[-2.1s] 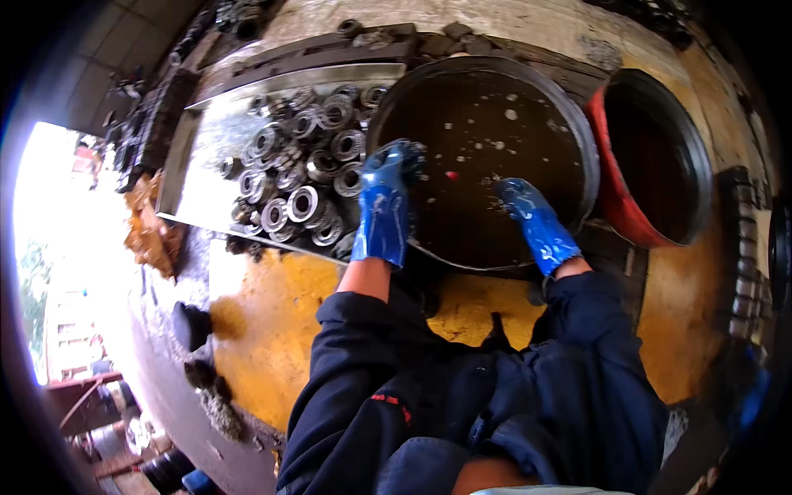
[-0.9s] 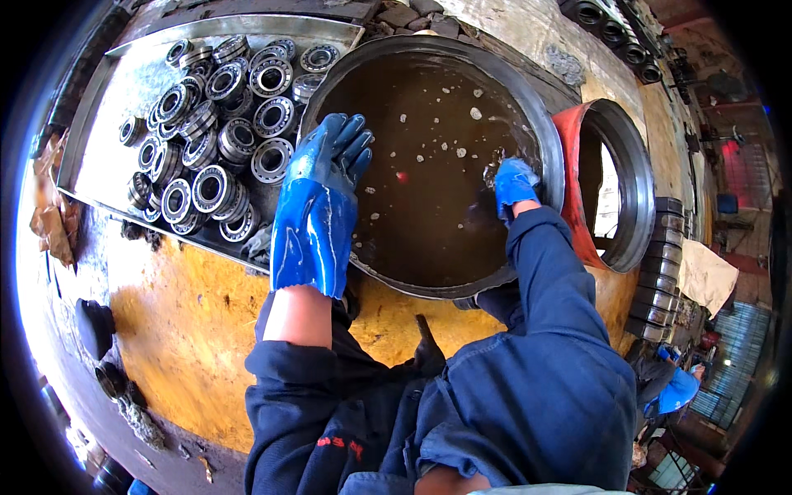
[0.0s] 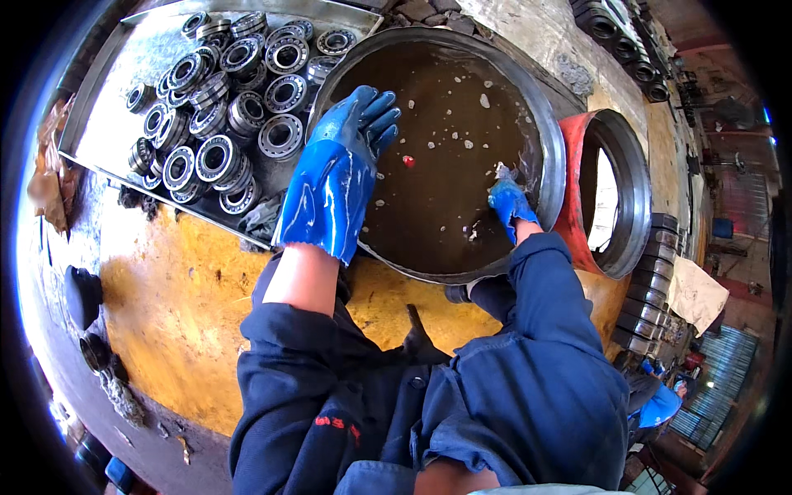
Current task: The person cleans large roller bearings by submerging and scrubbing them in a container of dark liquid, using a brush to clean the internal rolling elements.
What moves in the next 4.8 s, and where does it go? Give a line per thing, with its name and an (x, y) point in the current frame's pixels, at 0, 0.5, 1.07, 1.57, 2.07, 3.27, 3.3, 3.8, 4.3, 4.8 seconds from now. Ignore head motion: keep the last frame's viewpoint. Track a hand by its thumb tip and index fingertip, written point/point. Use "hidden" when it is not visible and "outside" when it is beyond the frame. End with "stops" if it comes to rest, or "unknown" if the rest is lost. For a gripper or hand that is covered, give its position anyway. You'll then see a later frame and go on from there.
large steel roller bearing: hidden (445, 223) (427, 208) (435, 203) (426, 205) (453, 196) (454, 196) (465, 199) hidden hidden
left hand: (362, 91)/(374, 90) (364, 100)/(382, 95) (413, 209)/(397, 189) (405, 211)/(396, 195) (399, 213)/(395, 195) (401, 210)/(402, 193) stops
right hand: (497, 199)/(500, 195) (459, 212)/(455, 208) (433, 208)/(432, 198) (436, 205)/(441, 202) (430, 205)/(433, 202) (454, 202)/(451, 196) (454, 202)/(452, 197) (461, 205)/(461, 199) (460, 205)/(462, 202) (463, 199)/(467, 196)

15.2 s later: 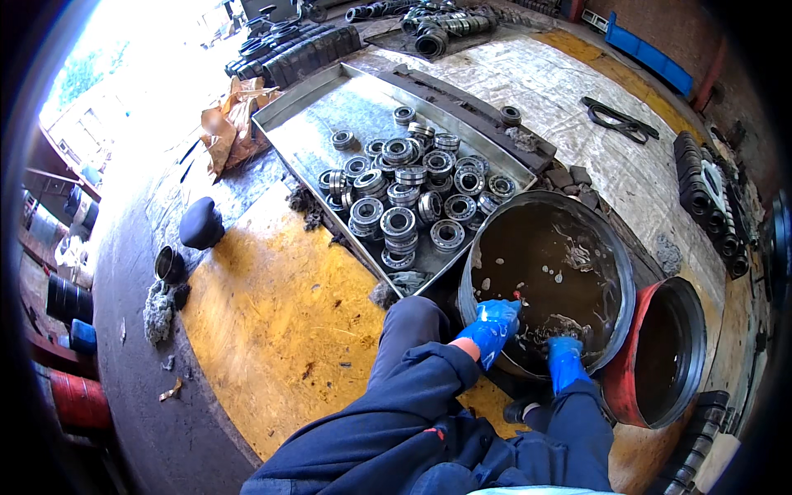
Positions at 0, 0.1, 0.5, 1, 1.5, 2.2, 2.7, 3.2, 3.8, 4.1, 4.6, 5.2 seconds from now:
right hand: (547, 344)/(551, 343) (547, 348)/(549, 347) (545, 339)/(546, 336) (547, 350)/(547, 346) (548, 349)/(550, 347) (548, 346)/(552, 344) (547, 345)/(550, 345) (546, 339)/(548, 338) (541, 350)/(544, 347) (543, 347)/(546, 345) (540, 344)/(544, 341) (529, 336)/(534, 338)

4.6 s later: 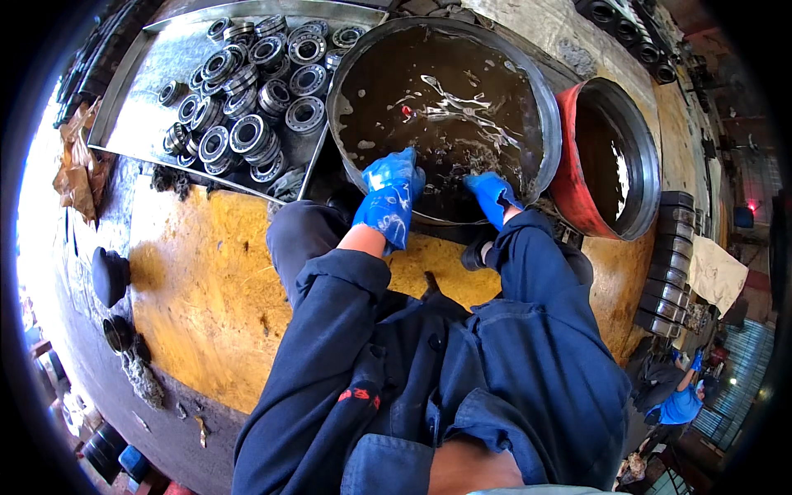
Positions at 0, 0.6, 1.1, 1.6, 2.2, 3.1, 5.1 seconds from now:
large steel roller bearing: (470, 181) (458, 177) (468, 165) (485, 141) (484, 136) (425, 125) (427, 148)
brush with red-tipped handle: (406, 111) (406, 111) (406, 111) (406, 111) (406, 111) hidden (475, 119)
left hand: (418, 169)/(410, 160) (419, 169)/(409, 162) (417, 170)/(409, 157) (406, 172)/(398, 160) (403, 176)/(392, 162) (415, 130)/(405, 135) (420, 153)/(404, 153)
right hand: (466, 182)/(471, 176) (451, 178)/(458, 176) (480, 164)/(491, 158) (506, 148)/(500, 139) (502, 147)/(504, 136) (469, 132)/(462, 130) (464, 115)/(464, 119)

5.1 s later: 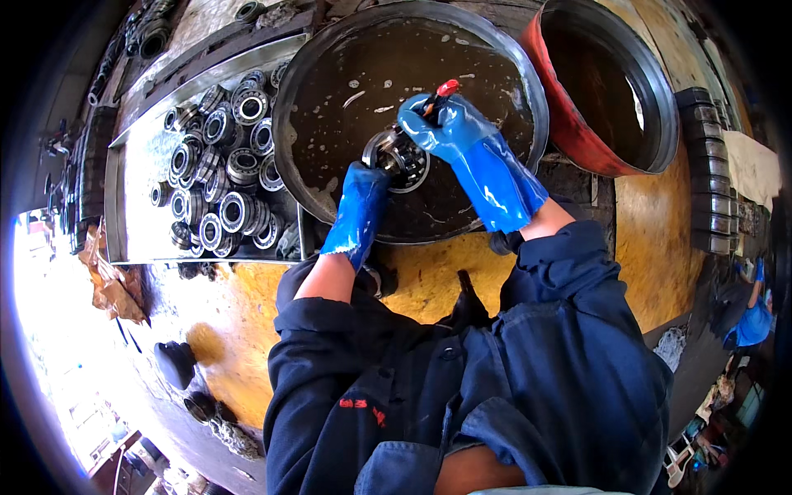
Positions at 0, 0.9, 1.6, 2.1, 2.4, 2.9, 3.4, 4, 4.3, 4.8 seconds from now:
large steel roller bearing: (397, 160) (375, 153) (417, 165) (423, 188) (416, 184) (400, 174) (397, 167) (411, 151) (426, 133) (398, 149)
brush with red-tipped handle: (428, 109) (415, 121) (468, 94) (434, 109) (448, 115) (479, 125) (469, 111) hidden hidden hidden
left hand: (390, 169)/(378, 173) (379, 175)/(384, 170) (383, 165)/(391, 140) (399, 184)/(415, 162) (392, 181)/(402, 158) (382, 176)/(380, 152) (389, 176)/(377, 159) (396, 160)/(399, 149) (374, 131)/(392, 141) (348, 123)/(384, 117)
right hand: (409, 115)/(415, 116) (413, 121)/(420, 124) (458, 87)/(453, 96) (429, 115)/(436, 123) (437, 113)/(436, 128) (463, 136)/(470, 142) (455, 122)/(466, 123) (437, 155)/(435, 141) (453, 139)/(445, 140) (435, 129)/(430, 138)

